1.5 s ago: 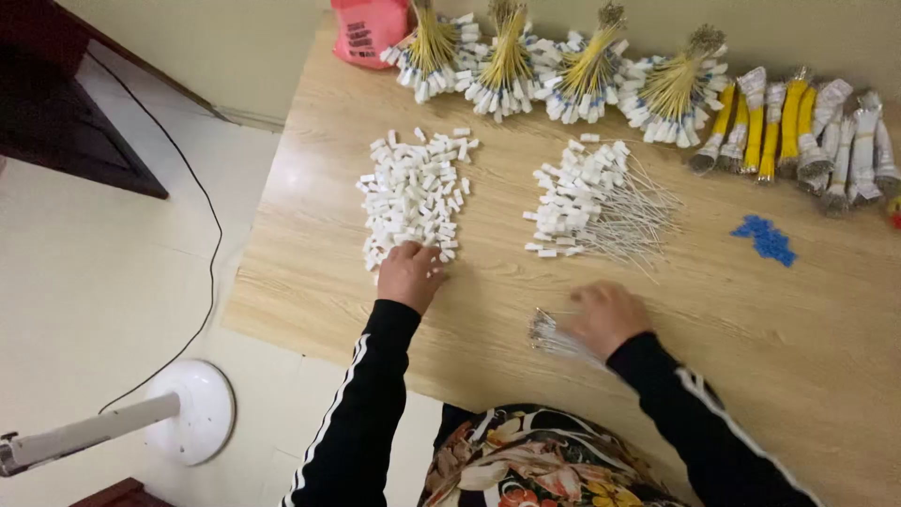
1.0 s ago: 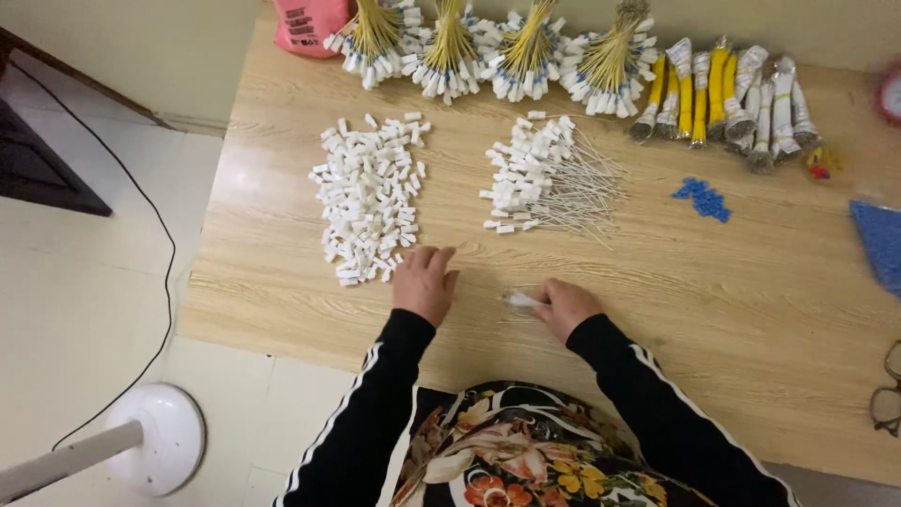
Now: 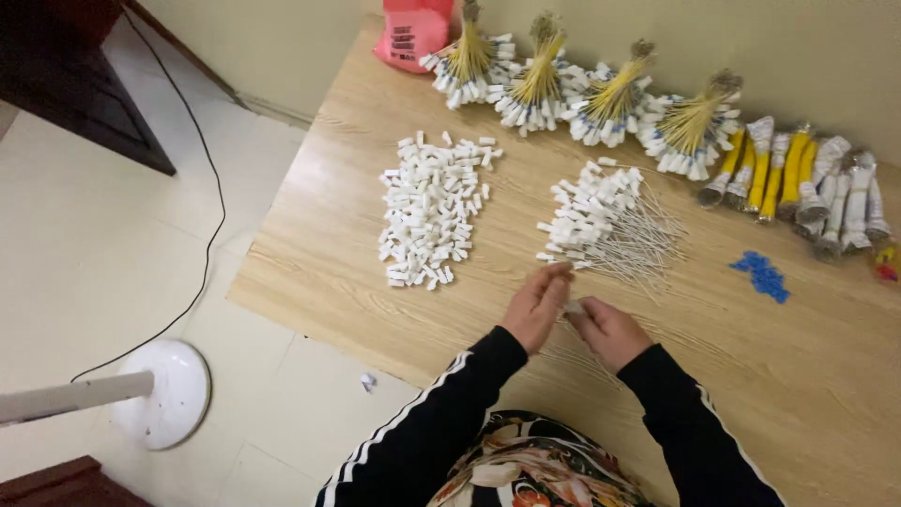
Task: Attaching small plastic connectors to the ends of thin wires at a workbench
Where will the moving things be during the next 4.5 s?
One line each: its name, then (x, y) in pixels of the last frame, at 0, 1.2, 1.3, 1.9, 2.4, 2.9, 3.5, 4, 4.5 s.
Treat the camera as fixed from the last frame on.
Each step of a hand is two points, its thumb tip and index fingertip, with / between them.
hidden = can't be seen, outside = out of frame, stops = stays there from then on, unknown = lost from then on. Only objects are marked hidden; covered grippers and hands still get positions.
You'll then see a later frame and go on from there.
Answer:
bundle of thin white wires: (573, 308) (620, 273) (623, 273) (646, 274) (645, 275) (638, 275) (636, 280) (631, 258) (670, 259)
small white plastic connector: hidden hidden hidden (596, 288) (587, 258) (590, 261) (596, 270) (585, 257) (537, 241)
left hand: (565, 280)/(573, 267) (546, 260)/(559, 247) (576, 273)/(582, 259) (590, 271)/(595, 268) (569, 249)/(581, 245) (571, 250)/(580, 255) (582, 257)/(580, 268) (576, 252)/(571, 256) (480, 261)/(474, 249)
right hand: (575, 317)/(573, 320) (597, 279)/(603, 294) (599, 277)/(607, 295) (619, 270)/(623, 287) (615, 280)/(623, 279) (616, 280)/(628, 283) (610, 278)/(623, 280) (624, 264)/(627, 267) (656, 259)/(652, 276)

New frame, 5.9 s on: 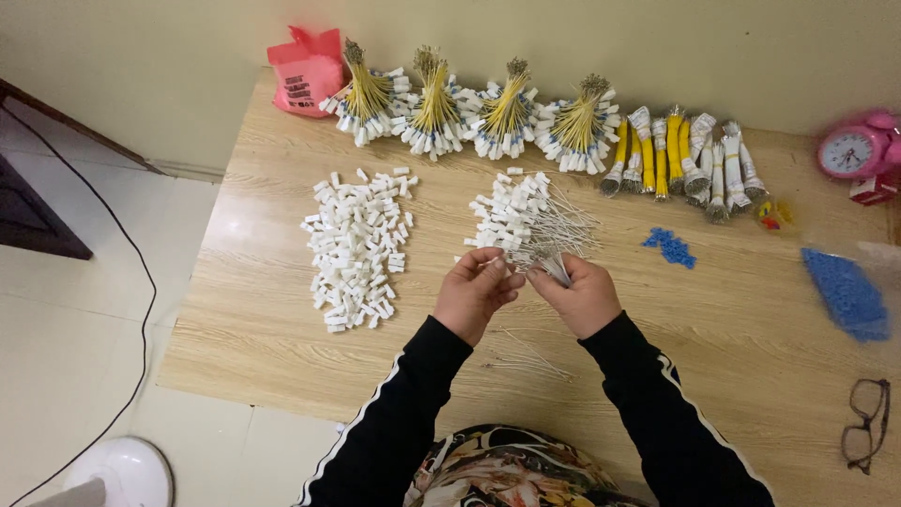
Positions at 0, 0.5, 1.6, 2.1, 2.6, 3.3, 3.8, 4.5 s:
bundle of thin white wires: (555, 266) (550, 267) (537, 267) (625, 237) (584, 260) (561, 267) (552, 268) (543, 268)
small white plastic connector: (496, 261) (506, 260) (513, 267) (457, 258) stops
left hand: (501, 264)/(500, 254) (499, 263)/(502, 247) (508, 270)/(507, 259) (454, 265)/(452, 253) (401, 269)/(396, 268) (505, 272)/(512, 253) (498, 265)/(509, 258) (499, 265)/(511, 261)
right hand: (537, 275)/(545, 279) (538, 274)/(543, 280) (528, 272)/(542, 277) (611, 239)/(601, 242) (565, 266)/(567, 267) (546, 272)/(546, 280) (539, 278)/(542, 275) (529, 278)/(533, 273)

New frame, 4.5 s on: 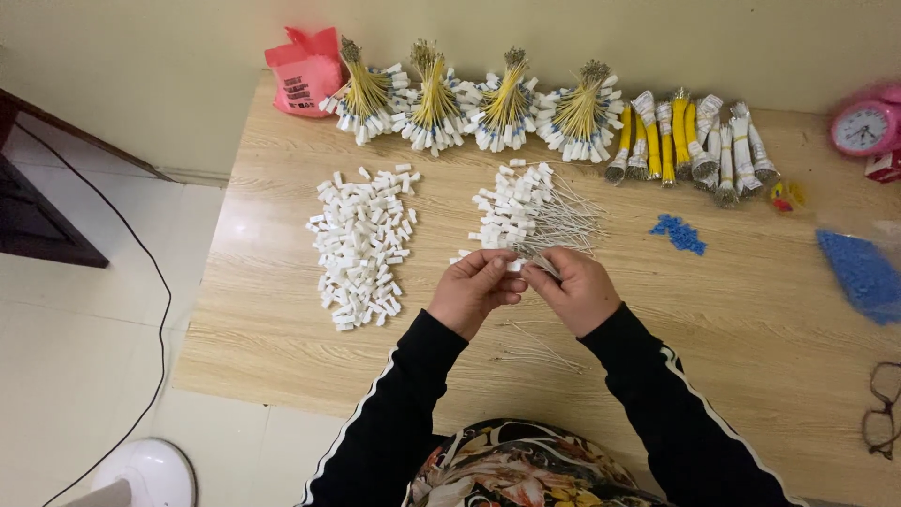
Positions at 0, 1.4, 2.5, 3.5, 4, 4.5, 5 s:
bundle of thin white wires: (545, 262) (564, 263) (560, 268) (543, 266) (540, 266) (614, 241) (562, 260)
small white plastic connector: (515, 265) (464, 282) stops
small white plastic connector: hidden hidden hidden (513, 274) (514, 269) (490, 270) (469, 275)
left hand: (501, 260)/(514, 256) (415, 295)/(417, 288) (449, 278)/(444, 268) (502, 269)/(511, 263) (504, 266)/(509, 262) (493, 265)/(490, 260) (399, 291)/(399, 284)
right hand: (531, 272)/(536, 268) (541, 263)/(545, 270) (535, 272)/(537, 277) (530, 280)/(540, 278) (531, 275)/(537, 277) (597, 235)/(585, 253) (546, 252)/(549, 271)

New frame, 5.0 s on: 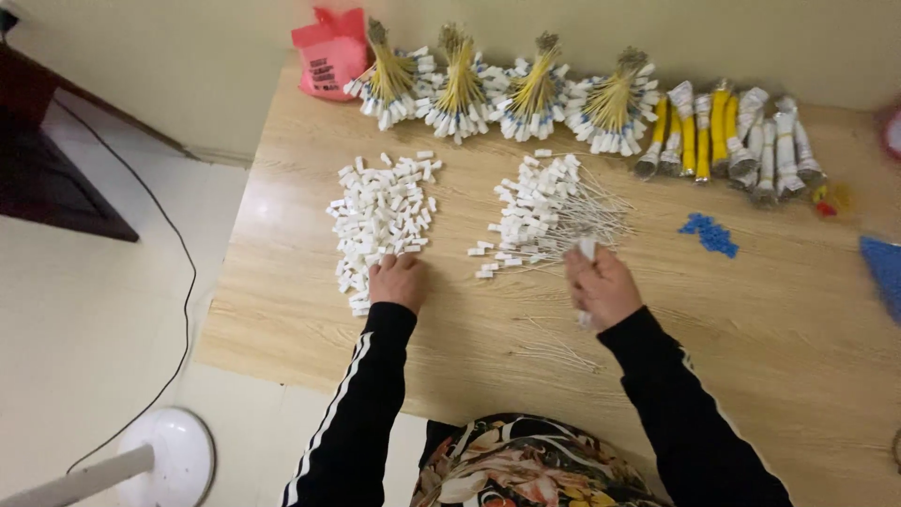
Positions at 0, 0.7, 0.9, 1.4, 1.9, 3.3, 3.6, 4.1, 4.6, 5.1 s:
bundle of thin white wires: (587, 255) (577, 257) (571, 258) (580, 250) (573, 250) (594, 238) (677, 223) (599, 252) (591, 256) (596, 245)
small white plastic connector: hidden (528, 258) (535, 258) (543, 254) (539, 248) hidden (486, 268) (486, 268) hidden hidden
left hand: (418, 278)/(418, 272) (533, 269)/(534, 247) (526, 261)/(535, 245) (534, 253)/(541, 243) (530, 246)/(535, 240) (526, 247)/(526, 242) (492, 247)/(483, 231) (449, 231)/(447, 224) (556, 253)/(556, 246) (545, 244)/(550, 235)
right hand: (572, 246)/(573, 266) (555, 268)/(557, 265) (564, 263)/(563, 273) (558, 256)/(563, 260) (559, 258)/(566, 258) (580, 243)/(570, 248) (663, 227)/(646, 225) (577, 249)/(586, 265) (567, 260)/(579, 272) (572, 249)/(584, 256)

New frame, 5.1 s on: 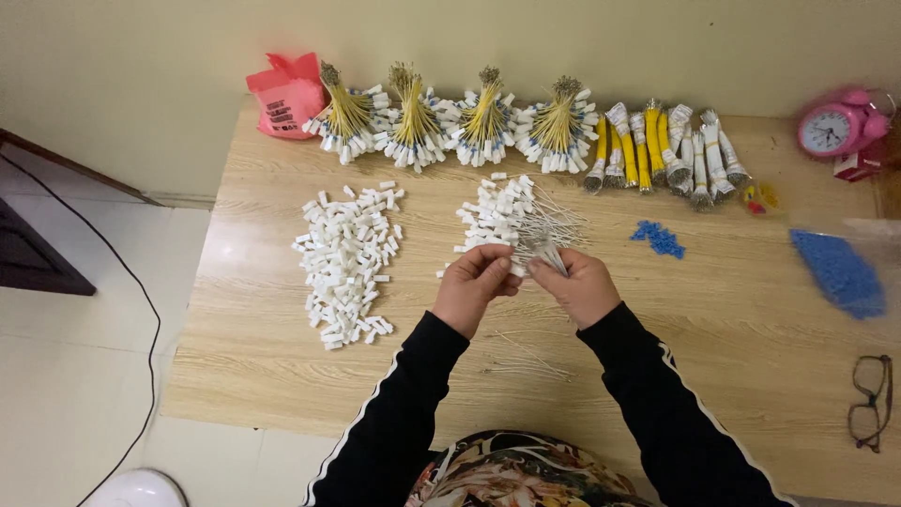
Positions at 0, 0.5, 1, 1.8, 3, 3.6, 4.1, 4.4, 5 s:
left hand: (506, 262)/(510, 254) (492, 252)/(501, 248) (487, 252)/(497, 249) (495, 255)/(497, 255) (409, 236)/(405, 230) (511, 259)/(512, 253) (520, 257)/(519, 256) (516, 257)/(518, 257) (499, 255)/(501, 236)
right hand: (532, 264)/(544, 271) (528, 271)/(540, 268) (525, 271)/(536, 269) (529, 268)/(532, 269) (548, 248)/(554, 259) (537, 264)/(543, 268) stops

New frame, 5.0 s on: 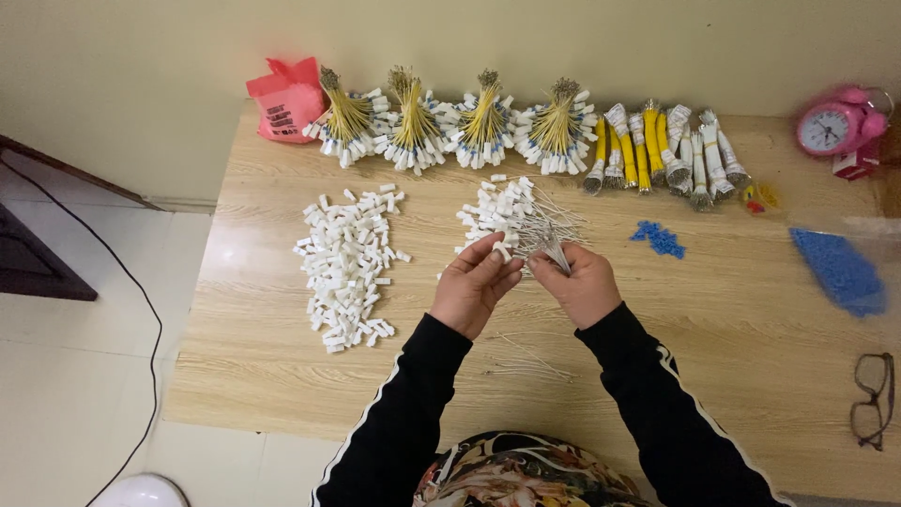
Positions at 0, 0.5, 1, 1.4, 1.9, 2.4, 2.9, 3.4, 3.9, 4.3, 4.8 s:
bundle of thin white wires: (556, 255) (551, 259) (545, 263) (551, 260) (553, 247) (591, 235) (547, 260) stops
small white plastic connector: (503, 252) (509, 254) (510, 259) (516, 255) (522, 246) hidden hidden hidden hidden hidden hidden
left hand: (499, 256)/(501, 237) (498, 252)/(498, 245) (503, 256)/(500, 251) (510, 255)/(504, 249) (518, 245)/(511, 241) (420, 267)/(421, 246) (469, 258)/(471, 246) (508, 262)/(512, 261) (494, 254)/(501, 244) (495, 250)/(499, 240) (505, 257)/(509, 246)
right hand: (531, 263)/(536, 261) (530, 263)/(546, 271) (528, 267)/(532, 263) (534, 266)/(537, 265) (549, 252)/(541, 239) (575, 229)/(569, 239) (534, 263)/(542, 268) (530, 256)/(536, 278) (532, 263)/(541, 269) (534, 265)/(540, 260) (535, 260)/(543, 259)

